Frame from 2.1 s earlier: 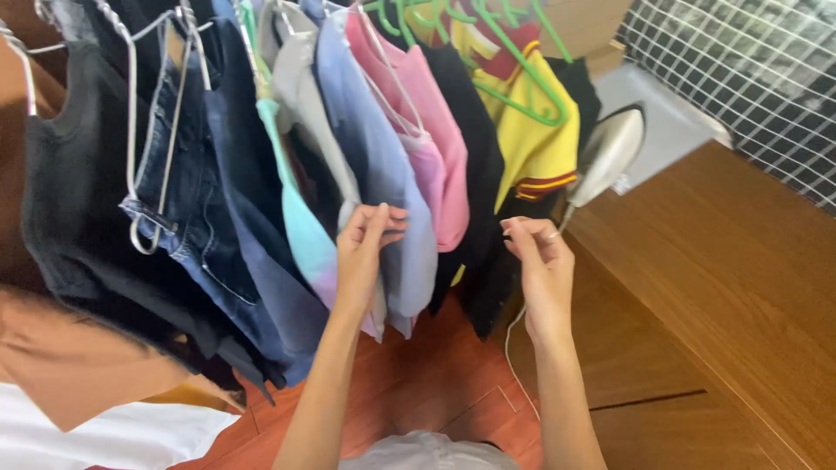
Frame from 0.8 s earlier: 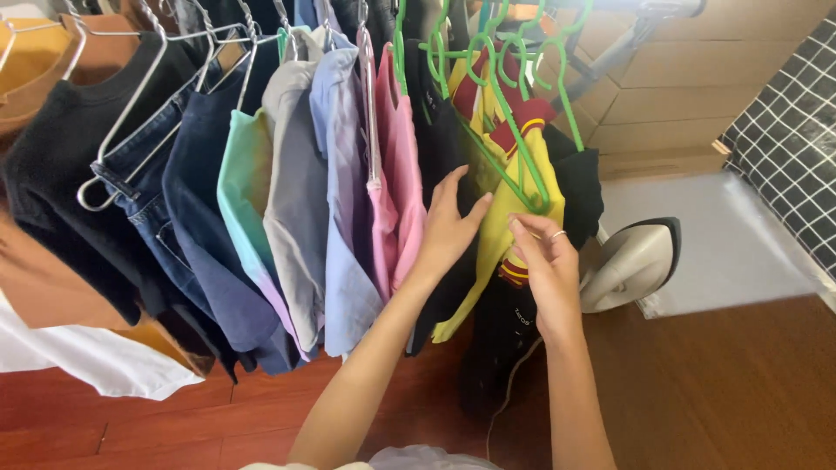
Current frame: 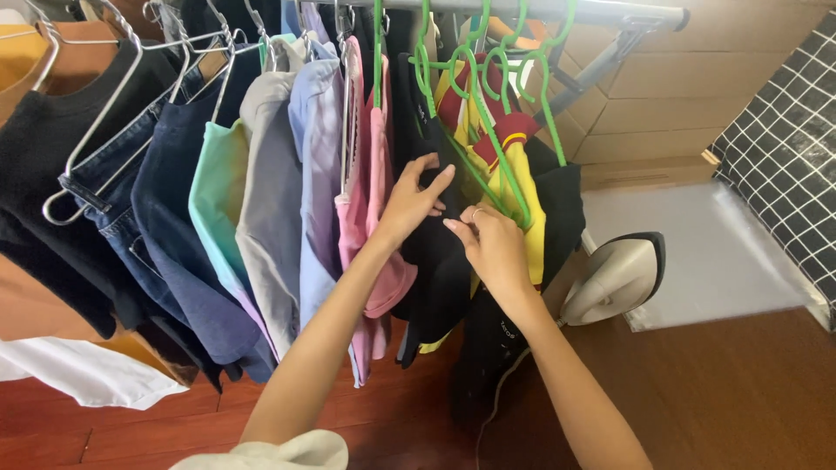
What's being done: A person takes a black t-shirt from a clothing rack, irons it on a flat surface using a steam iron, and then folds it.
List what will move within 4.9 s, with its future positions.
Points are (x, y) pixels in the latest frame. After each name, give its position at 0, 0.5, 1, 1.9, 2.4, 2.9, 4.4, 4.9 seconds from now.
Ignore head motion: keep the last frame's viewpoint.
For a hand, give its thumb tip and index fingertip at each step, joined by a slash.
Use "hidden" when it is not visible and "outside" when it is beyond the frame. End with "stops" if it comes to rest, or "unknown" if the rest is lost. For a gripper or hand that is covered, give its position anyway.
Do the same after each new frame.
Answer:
black LAAS t-shirt: (438, 242) (430, 256) (433, 283) (458, 319) (472, 300) (469, 306) (525, 441) outside
green plastic hanger: (426, 78) (426, 78) (426, 78) (422, 153) (424, 139) (416, 153) stops
left hand: (454, 167)/(439, 157) (449, 156)/(425, 176) (442, 219)/(400, 226) (446, 229)/(429, 241) (458, 191)/(436, 190) (453, 191)/(439, 193) (580, 419)/(583, 369) (575, 453)/(568, 431)
right hand: (448, 222)/(461, 228) (443, 262)/(463, 263) (447, 236)/(440, 232) (431, 284)/(448, 262) (494, 222)/(501, 207) (467, 248)/(481, 233) (615, 432)/(618, 419) outside

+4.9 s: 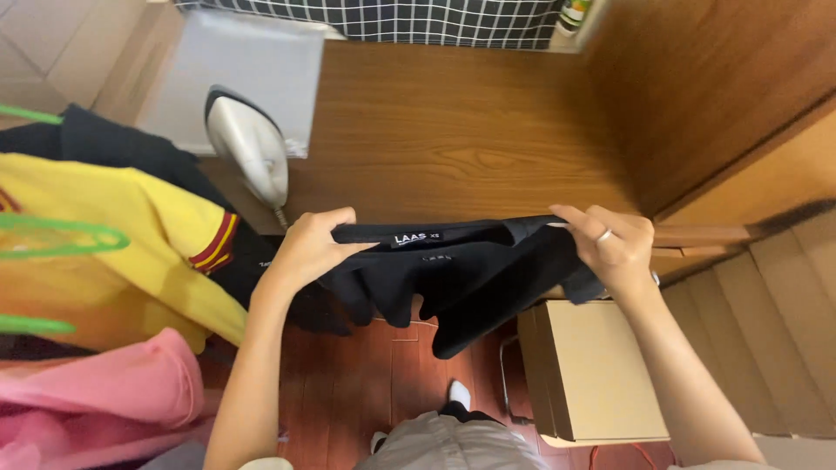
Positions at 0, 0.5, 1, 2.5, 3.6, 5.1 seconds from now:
black LAAS t-shirt: (438, 277) (491, 280) (539, 246) (532, 246) (474, 140) (454, 120)
left hand: (366, 242)/(350, 242) (432, 214)/(419, 203) (421, 170)/(416, 170) (399, 201)/(400, 193) (376, 43)/(380, 40) (402, 46)/(389, 41)
right hand: (575, 212)/(556, 207) (605, 226)/(600, 223) (681, 171)/(677, 161) (677, 194)/(660, 193) (569, 72)/(565, 67) (496, 65)/(504, 57)

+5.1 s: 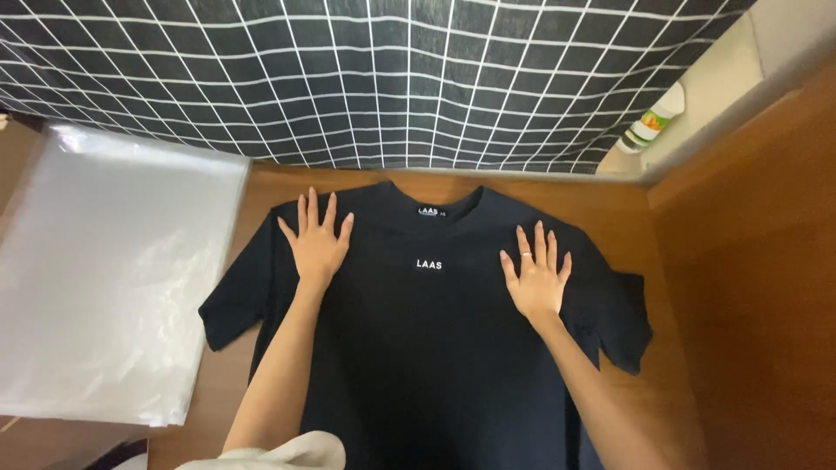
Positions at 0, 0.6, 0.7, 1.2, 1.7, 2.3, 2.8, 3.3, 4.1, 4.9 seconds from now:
black LAAS t-shirt: (428, 337) (426, 322) (425, 321) (424, 343) (416, 344) (423, 335) (420, 309) (421, 309) (423, 328) (422, 380)
left hand: (352, 216)/(335, 196) (407, 225)/(382, 200) (401, 216)/(382, 191) (425, 252)/(406, 225) (421, 245)/(402, 218) (425, 238)/(407, 216) (552, 243)/(546, 218) (548, 238)/(546, 217) (520, 239)/(522, 217) (325, 328)/(304, 302)
right hand: (504, 253)/(518, 229) (442, 242)/(465, 213) (449, 227)/(474, 199) (502, 267)/(519, 239) (524, 272)/(537, 251) (657, 272)/(658, 283) (678, 270)/(682, 277) (536, 233)/(554, 208) (583, 277)/(606, 251) (515, 311)/(525, 281)

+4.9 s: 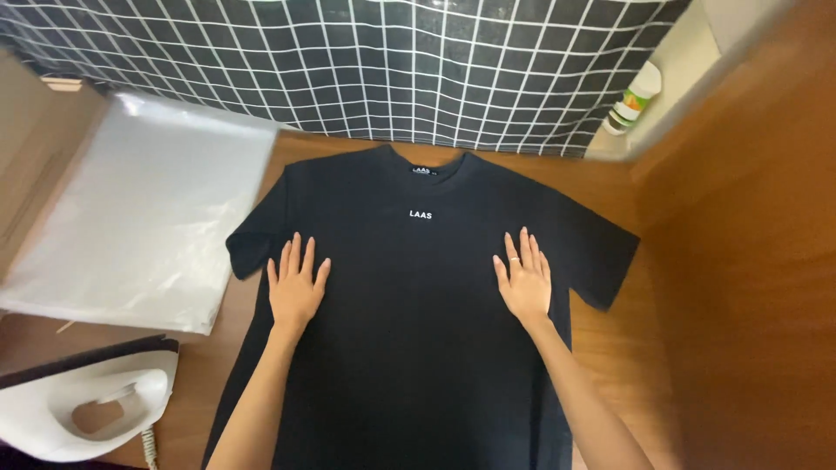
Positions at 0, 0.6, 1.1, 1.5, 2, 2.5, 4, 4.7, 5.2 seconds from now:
black LAAS t-shirt: (411, 320) (407, 319) (413, 309) (413, 286) (406, 265) (400, 261) (397, 308) (398, 317) (396, 315)
left hand: (329, 261)/(313, 241) (268, 229)/(233, 211) (175, 189)/(187, 208) (190, 195)/(171, 191) (216, 208)/(177, 202) (277, 181)/(271, 161) (333, 231)/(317, 206) (305, 253)/(293, 233) (251, 261)/(236, 256)
right hand: (495, 260)/(506, 236) (479, 247)/(498, 231) (392, 236)/(406, 220) (345, 218)/(347, 196) (320, 186)/(324, 163) (277, 210)/(280, 184) (405, 238)/(411, 210) (493, 278)/(502, 254) (550, 283)/(557, 284)

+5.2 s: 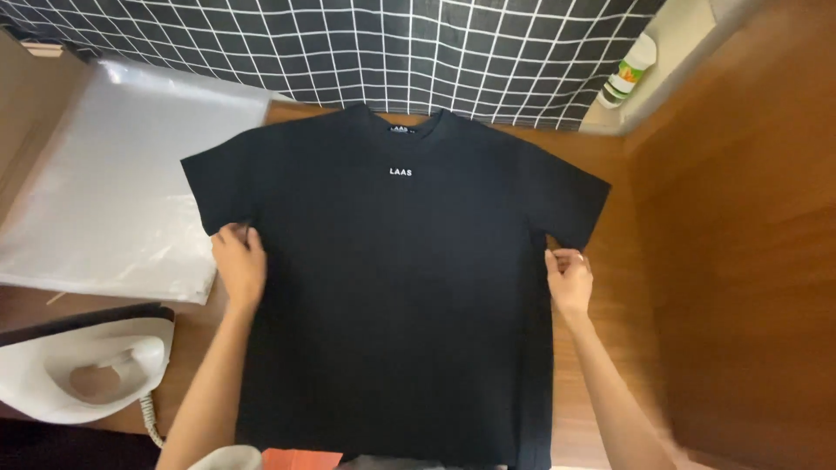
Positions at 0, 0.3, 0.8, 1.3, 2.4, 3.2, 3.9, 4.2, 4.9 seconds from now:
black LAAS t-shirt: (396, 287) (397, 291) (402, 294) (391, 288) (393, 284) (393, 300) (390, 307) (396, 318) (417, 350)
left hand: (250, 232)/(235, 227) (255, 226)/(249, 225) (255, 232)/(241, 234) (437, 248)/(430, 233) (554, 288)/(551, 262) (537, 347)/(534, 318) (538, 356)/(539, 335) (539, 358)/(541, 339) (547, 450)/(547, 418)
right hand: (547, 253)/(554, 254) (542, 247)/(551, 255) (551, 264)/(563, 249) (538, 291)/(551, 287) (546, 314)/(559, 296) (544, 362)/(574, 330) (560, 420)/(581, 402) (555, 450)/(575, 410) (553, 457)/(552, 432)

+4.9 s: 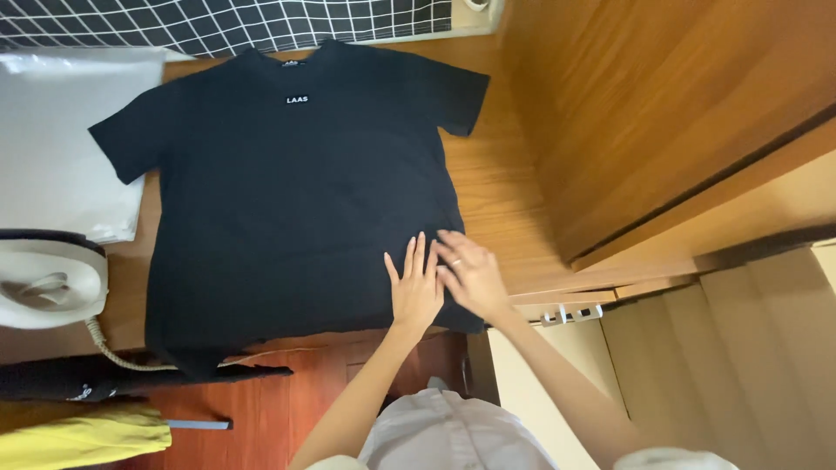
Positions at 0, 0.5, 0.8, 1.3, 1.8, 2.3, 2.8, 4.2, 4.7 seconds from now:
black LAAS t-shirt: (303, 202) (306, 203) (307, 204) (306, 211) (293, 210) (287, 207) (278, 202) (295, 176) (303, 173)
left hand: (441, 271)/(435, 244) (435, 264)/(425, 239) (379, 257)/(366, 234) (172, 308)/(153, 297) (129, 310)/(128, 311) (123, 311)/(112, 315) (225, 273)/(208, 251) (297, 176)/(282, 150) (211, 138)/(199, 128)
right hand: (439, 268)/(432, 246) (453, 244)/(459, 217) (421, 248)/(426, 217) (418, 251)/(424, 221) (411, 246)/(420, 220) (415, 241)/(421, 218) (344, 259)/(347, 229) (302, 182)/(295, 155) (383, 120)/(394, 100)

